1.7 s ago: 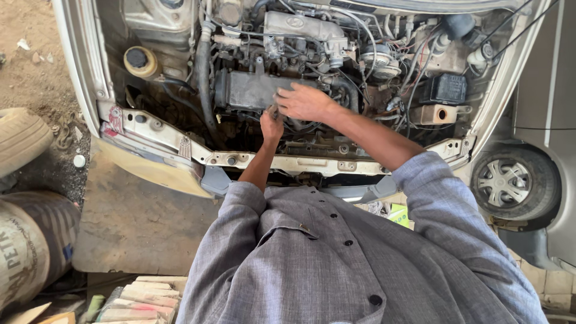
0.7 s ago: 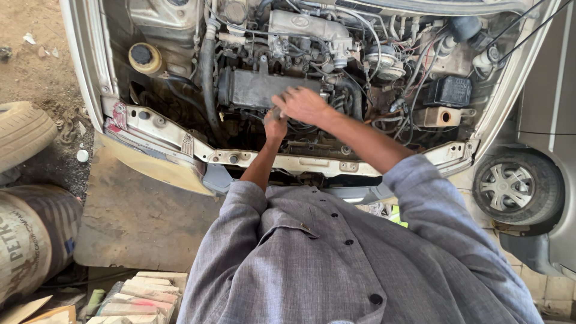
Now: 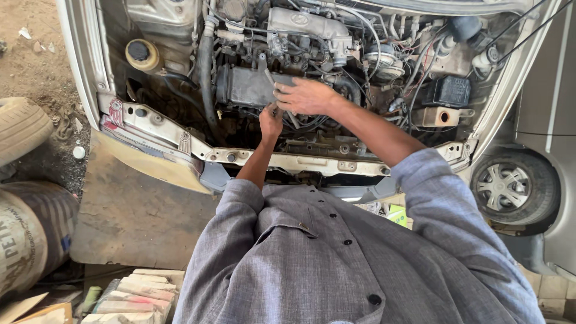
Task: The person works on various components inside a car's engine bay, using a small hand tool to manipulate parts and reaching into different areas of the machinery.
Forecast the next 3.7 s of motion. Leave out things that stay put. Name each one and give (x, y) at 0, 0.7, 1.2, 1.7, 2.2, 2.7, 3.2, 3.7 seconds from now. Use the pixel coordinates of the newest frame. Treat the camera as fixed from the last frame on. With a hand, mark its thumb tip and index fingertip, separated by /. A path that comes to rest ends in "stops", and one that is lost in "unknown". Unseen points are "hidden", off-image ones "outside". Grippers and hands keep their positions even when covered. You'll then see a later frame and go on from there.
metal T-handle socket wrench: (279, 102) (285, 104) (283, 108) (283, 115) (284, 111) (293, 106) (296, 102) (298, 108)
left hand: (282, 106)/(280, 104) (285, 108)/(284, 100) (285, 106)/(281, 104) (288, 114)/(280, 107) (285, 114)/(279, 104) (296, 118)/(288, 105) (287, 120)/(284, 105) (284, 119)/(287, 111)
right hand: (295, 106)/(283, 101) (288, 100)/(284, 83) (290, 113)/(283, 101) (282, 120)/(284, 101) (288, 110)/(287, 94) (297, 101)/(303, 88) (301, 98)/(304, 90) (300, 105)/(306, 95)

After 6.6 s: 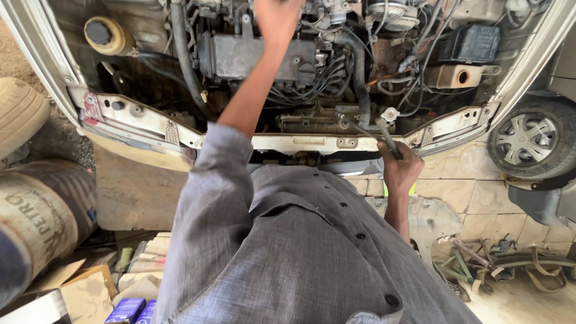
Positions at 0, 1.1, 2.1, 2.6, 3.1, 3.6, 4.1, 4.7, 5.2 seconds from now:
metal T-handle socket wrench: (382, 137) (369, 142) (368, 145) (369, 138) (374, 132) (290, 112) (259, 106) (257, 106) (254, 105)
right hand: (381, 145)/(387, 147) (369, 148)/(380, 153) (369, 151)/(378, 150) (370, 146)/(378, 145) (369, 137)/(378, 137) (299, 124)/(305, 114) (268, 114)/(266, 101) (266, 112)/(260, 99) (264, 111)/(259, 97)

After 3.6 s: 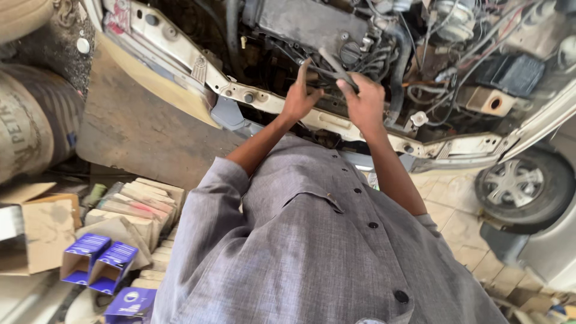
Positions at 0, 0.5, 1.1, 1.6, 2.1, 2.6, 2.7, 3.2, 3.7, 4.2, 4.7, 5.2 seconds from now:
metal T-handle socket wrench: (332, 68) (297, 58) (293, 59) (290, 57) (278, 40) (259, 13) (257, 11) (244, 9) (238, 14) (249, 23) (240, 24) (244, 12)
left hand: (320, 90)/(311, 65) (298, 54)/(291, 41) (296, 47)/(290, 38) (298, 44)/(290, 38) (296, 59)/(286, 48) (244, 130)/(243, 125) (237, 147)/(236, 141) (218, 159)/(218, 154) (219, 42)/(215, 26) (254, 20)/(255, 9) (249, 20)/(249, 12) (250, 22)/(249, 13)
right hand: (338, 82)/(346, 75) (307, 66)/(309, 52) (304, 64)/(302, 49) (302, 63)/(300, 47) (296, 46)/(288, 24) (266, 11)/outside (260, 6)/outside (251, 3)/outside (245, 7)/outside (243, 2)/outside (249, 8)/outside outside

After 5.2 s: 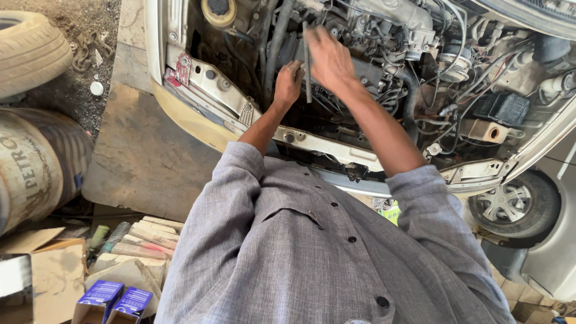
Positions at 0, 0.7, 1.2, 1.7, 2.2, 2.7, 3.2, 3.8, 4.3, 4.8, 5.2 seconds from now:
right hand: (318, 57)/(310, 37) (311, 71)/(304, 49) (311, 73)/(297, 58) (313, 66)/(297, 54) (318, 68)/(301, 57) (319, 68)/(298, 47) (301, 70)/(305, 35) (300, 68)/(310, 40) (308, 78)/(307, 54) (319, 68)/(297, 65) (300, 63)/(312, 34)

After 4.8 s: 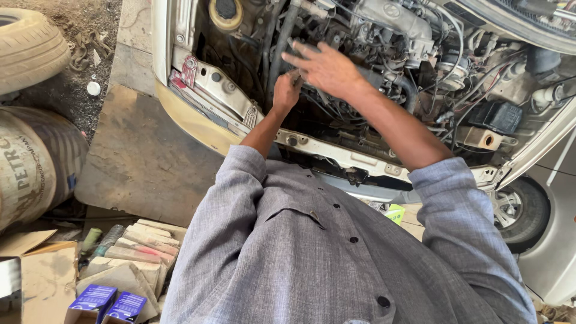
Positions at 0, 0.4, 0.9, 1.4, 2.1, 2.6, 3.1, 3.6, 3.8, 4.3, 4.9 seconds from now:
metal T-handle socket wrench: (301, 72) (306, 67) (303, 77) (297, 65) (297, 78) (299, 70) (298, 71) (298, 72) (298, 73) (293, 80) (297, 69)
left hand: (304, 78)/(304, 71) (307, 78)/(306, 73) (304, 75)/(303, 67) (298, 76)/(298, 65) (302, 84)/(302, 81) (300, 79)/(298, 77) (292, 81)/(294, 73) (294, 76)/(297, 65) (294, 78)/(297, 71) (291, 76)/(289, 75) (293, 75)/(297, 65)
right hand: (324, 74)/(302, 71) (305, 69)/(317, 41) (315, 73)/(306, 52) (319, 76)/(300, 59) (313, 76)/(294, 63) (299, 73)/(310, 59) (307, 83)/(300, 72) (313, 64)/(305, 37) (306, 84)/(301, 66) (302, 73)/(284, 53) (302, 65)/(302, 44)

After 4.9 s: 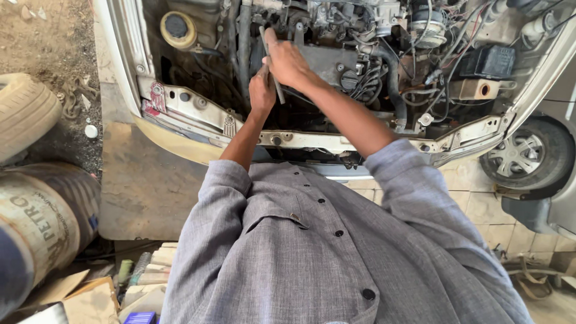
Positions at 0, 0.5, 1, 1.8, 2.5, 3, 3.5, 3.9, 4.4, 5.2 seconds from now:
metal T-handle socket wrench: (271, 67) (266, 79) (266, 72) (275, 83) (282, 89) (303, 61) (291, 25) (287, 25) (279, 21) (281, 26)
left hand: (269, 74)/(270, 63) (276, 82)/(275, 79) (272, 78)/(271, 77) (276, 88)/(277, 81) (284, 95)/(283, 87) (291, 100)/(284, 83) (281, 108)/(280, 102) stops
right hand: (273, 63)/(268, 43) (270, 73)/(268, 56) (292, 75)/(282, 77) (287, 100)/(273, 81) (296, 95)/(276, 90) (320, 57)/(316, 54) (300, 24)/(303, 18) (293, 23)/(298, 17) (300, 14)/(283, 8) (288, 23)/(287, 12)

